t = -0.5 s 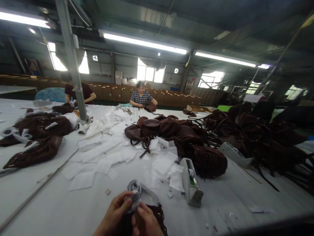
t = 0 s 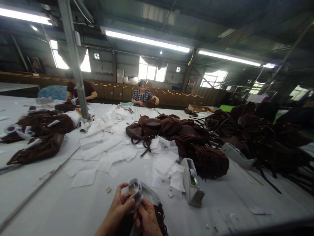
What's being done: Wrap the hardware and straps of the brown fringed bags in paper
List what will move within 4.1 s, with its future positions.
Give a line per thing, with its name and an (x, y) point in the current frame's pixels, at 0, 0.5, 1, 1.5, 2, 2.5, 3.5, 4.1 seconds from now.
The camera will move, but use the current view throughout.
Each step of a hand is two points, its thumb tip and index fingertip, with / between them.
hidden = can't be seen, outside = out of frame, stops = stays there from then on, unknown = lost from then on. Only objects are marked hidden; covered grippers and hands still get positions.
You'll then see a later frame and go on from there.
brown fringed bag with wrapped straps: (141, 216) (136, 218) (130, 221) (130, 223) (128, 223) (129, 225) (129, 229) (128, 231)
white and brown paper band: hidden (136, 196) (136, 202) (134, 196) (135, 198) (133, 197) (134, 201) (133, 206)
left hand: (134, 197)/(130, 186) (135, 195)/(136, 197) (132, 193)/(134, 194) (140, 201)/(136, 201) (137, 199)/(136, 201) (134, 199)/(135, 201) unknown
right hand: (137, 198)/(132, 203) (138, 199)/(139, 200) (137, 216)/(136, 200) (138, 202)/(133, 203) (137, 199)/(133, 202) (137, 201)/(132, 197) (130, 214)/(135, 205) (136, 209)/(133, 203)

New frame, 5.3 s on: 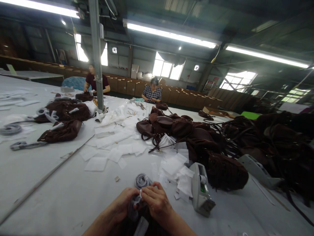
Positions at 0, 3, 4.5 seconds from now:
brown fringed bag with wrapped straps: (137, 219) (139, 224) (138, 212)
right hand: (144, 196)/(138, 196) (154, 206)/(151, 212) unknown

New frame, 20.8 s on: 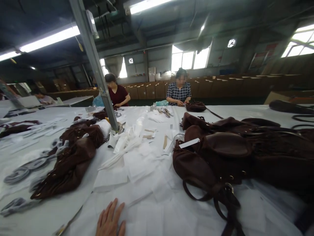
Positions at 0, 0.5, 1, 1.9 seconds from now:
left hand: (118, 220)/(122, 204) (116, 226)/(120, 206) (117, 225)/(119, 207) (115, 232)/(116, 213)

